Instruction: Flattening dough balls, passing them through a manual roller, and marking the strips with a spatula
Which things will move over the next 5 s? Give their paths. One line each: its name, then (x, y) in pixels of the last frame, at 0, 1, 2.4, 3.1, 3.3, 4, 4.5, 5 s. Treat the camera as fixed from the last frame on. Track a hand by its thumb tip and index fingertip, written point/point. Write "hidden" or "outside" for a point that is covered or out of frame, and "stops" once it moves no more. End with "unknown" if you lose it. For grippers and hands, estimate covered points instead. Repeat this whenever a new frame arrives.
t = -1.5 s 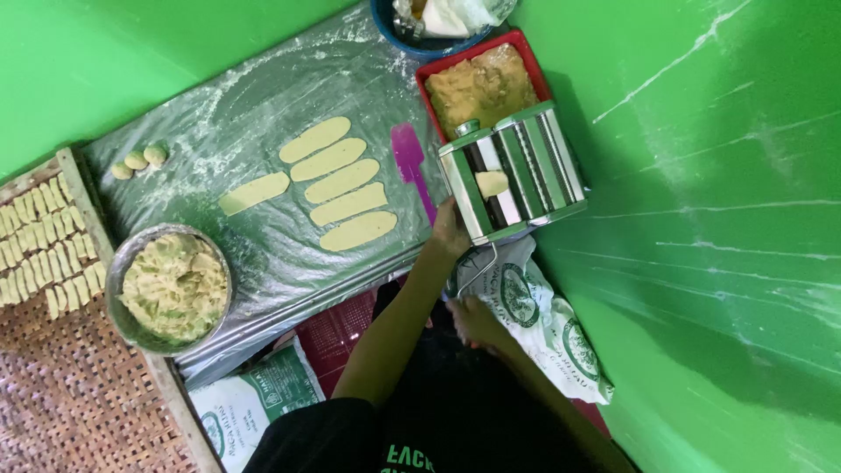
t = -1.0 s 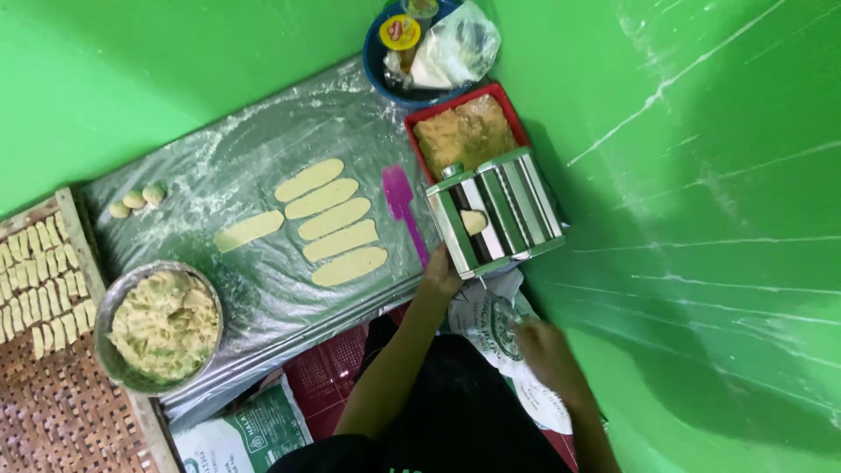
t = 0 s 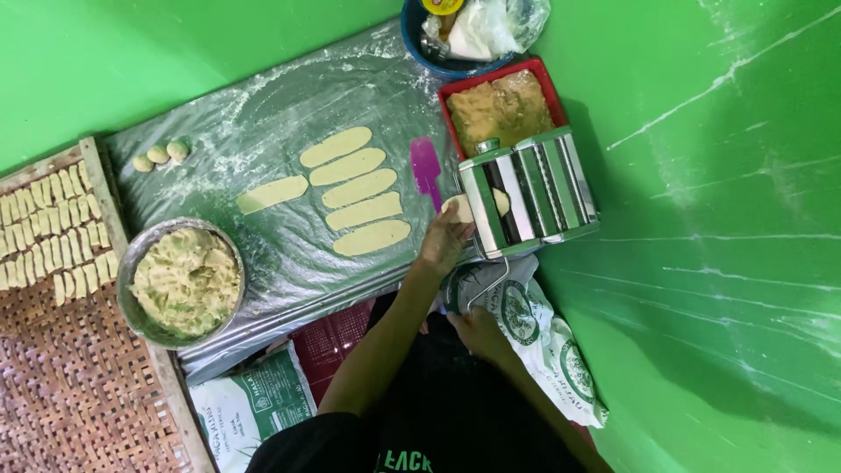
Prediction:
flattened dough strip: (463, 208) (447, 217) (370, 262) (299, 222) (300, 226) (293, 227) (294, 230) (296, 221)
pasta roller crank with orange grip: (469, 309) (568, 280) hidden (495, 304) stops
left hand: (453, 201)/(459, 205) (438, 217)/(441, 217) (324, 250)/(348, 251) (265, 232)/(267, 224) (271, 239)/(264, 227) (275, 241)/(252, 235) (331, 231)/(325, 220) (342, 226)/(329, 208)
right hand: (449, 317)/(468, 332) (555, 283)/(562, 297) (408, 228)/(383, 246) (306, 217)/(307, 214) (308, 222)/(313, 218) (316, 217)/(311, 206) (361, 199)/(351, 189) (371, 199)/(361, 195)

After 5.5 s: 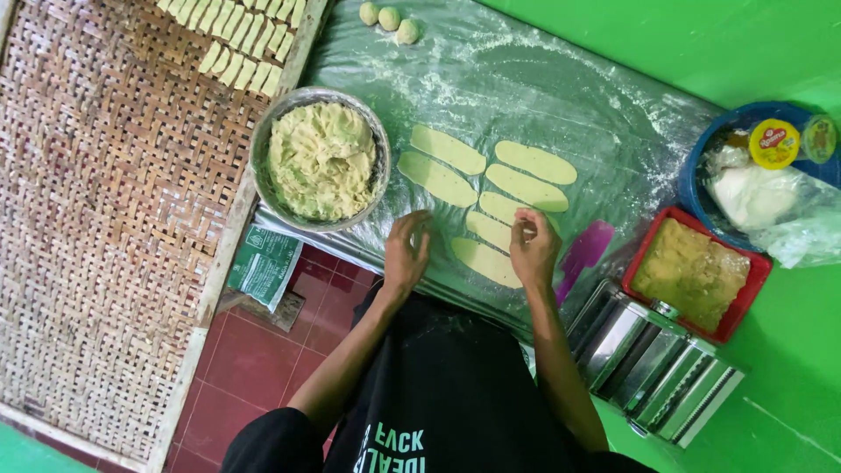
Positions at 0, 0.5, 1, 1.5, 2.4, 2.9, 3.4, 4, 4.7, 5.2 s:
pink plastic spatula: (582, 256) (582, 256) (582, 256) (582, 256) (584, 280) (528, 305) (517, 296) (517, 295) (520, 295) (524, 301)
left hand: (426, 233)/(431, 219) (389, 192)/(387, 182) (382, 180)/(376, 156) (391, 185)/(385, 157) (499, 289)/(516, 278) (512, 300)/(532, 280) stops
right hand: (520, 224)/(518, 214) (437, 202)/(436, 196) (397, 208)/(402, 198) (425, 194)/(433, 196) (559, 292)/(568, 297) (514, 325)/(521, 319) (494, 316)/(502, 312) (500, 314)/(504, 308) (501, 316)/(507, 310) (500, 327)/(510, 317)

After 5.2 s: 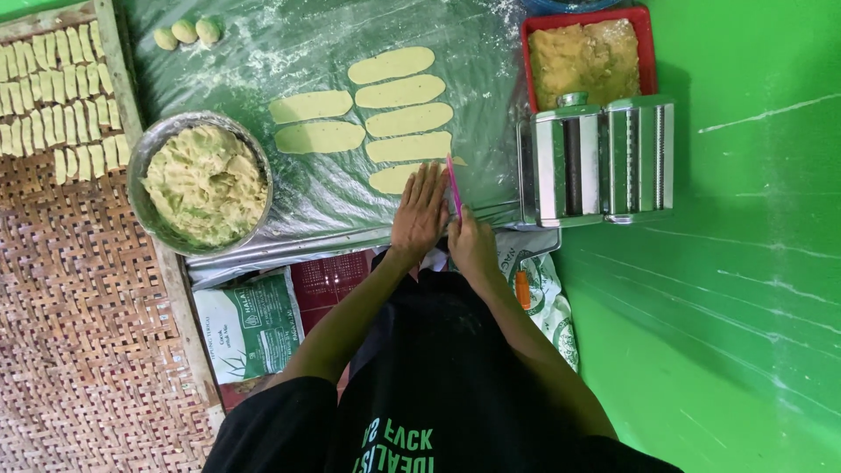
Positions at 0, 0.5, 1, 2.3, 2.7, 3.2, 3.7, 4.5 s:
pink plastic spatula: (455, 189) (459, 193) (489, 209) (359, 197) (356, 192) (361, 189) (367, 192) (356, 203)
left hand: (448, 201)/(449, 170) (446, 201)/(446, 174) (465, 174)/(463, 158) (242, 209)/(227, 216) (230, 207)/(225, 199) (364, 193)/(362, 186) (381, 191)/(379, 186) (357, 176)/(356, 177)
right hand: (451, 225)/(456, 212) (461, 223)/(466, 212) (483, 238)/(485, 233) (372, 225)/(381, 216) (369, 221)/(376, 212) (371, 219)/(384, 210) (382, 220)/(391, 216) (372, 230)/(381, 229)

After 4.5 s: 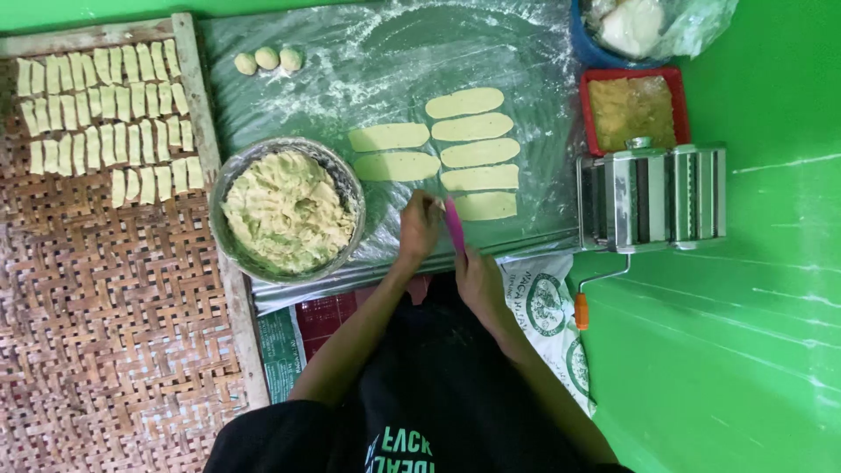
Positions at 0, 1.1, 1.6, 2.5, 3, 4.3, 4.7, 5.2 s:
pink plastic spatula: (455, 229) (506, 226) (517, 219) (511, 217) (512, 210) (521, 230) (517, 214) (518, 227)
left hand: (437, 202)/(436, 203) (326, 238)/(327, 234) (483, 226)/(489, 215) (505, 211)/(515, 189) (506, 215)/(516, 192) (510, 217)/(511, 193) stops
right hand: (457, 254)/(458, 253) (506, 250)/(504, 248) (513, 246)/(511, 244) (513, 243)/(510, 242) (506, 240)/(509, 244) (517, 258)/(516, 264) (516, 238)/(514, 247) (521, 255)/(519, 264)

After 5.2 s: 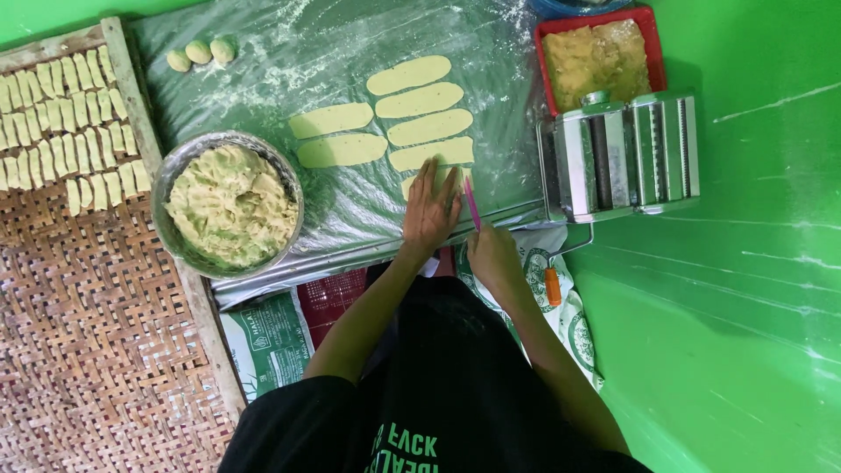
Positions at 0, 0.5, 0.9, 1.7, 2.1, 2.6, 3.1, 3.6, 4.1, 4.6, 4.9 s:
pink plastic spatula: (472, 205) (472, 196) (462, 189) (463, 192) (465, 197) (467, 214) (466, 208) (464, 202) (464, 187) (462, 184) (462, 197)
right hand: (475, 234)/(478, 243) (474, 222)/(474, 224) (465, 217)/(466, 216) (466, 214)/(465, 229) (466, 222)/(468, 231) (468, 239)/(470, 249) (469, 236)/(469, 246) (462, 233)/(464, 241) (467, 213)/(466, 218) (463, 210)/(465, 217) (465, 224)/(467, 232)

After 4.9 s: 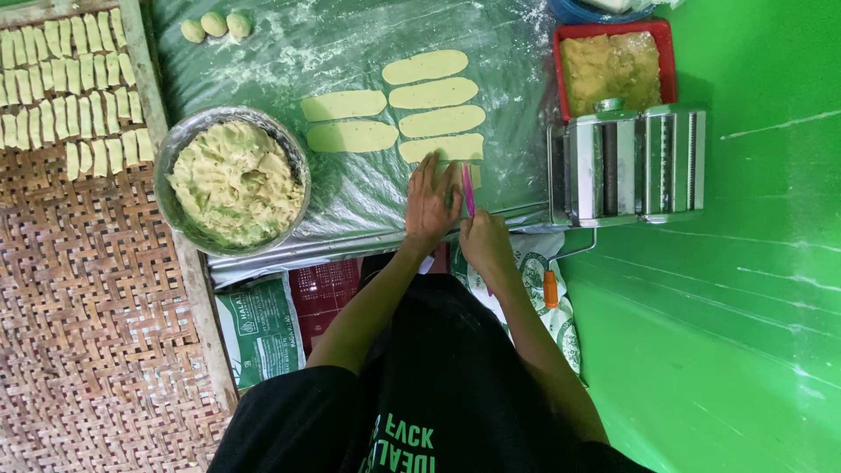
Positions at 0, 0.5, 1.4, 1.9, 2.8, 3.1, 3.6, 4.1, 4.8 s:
pink plastic spatula: (468, 193) (476, 199) (461, 185) (461, 185) (459, 194) (462, 192) (463, 202) (466, 208) (465, 211)
right hand: (468, 220)/(470, 229) (473, 232)/(471, 238) (460, 211)/(461, 225) (459, 212)/(461, 224) (458, 223)/(459, 242) (462, 214)/(463, 230) (462, 229)/(466, 237) (468, 234)/(470, 246) (469, 235)/(468, 247)

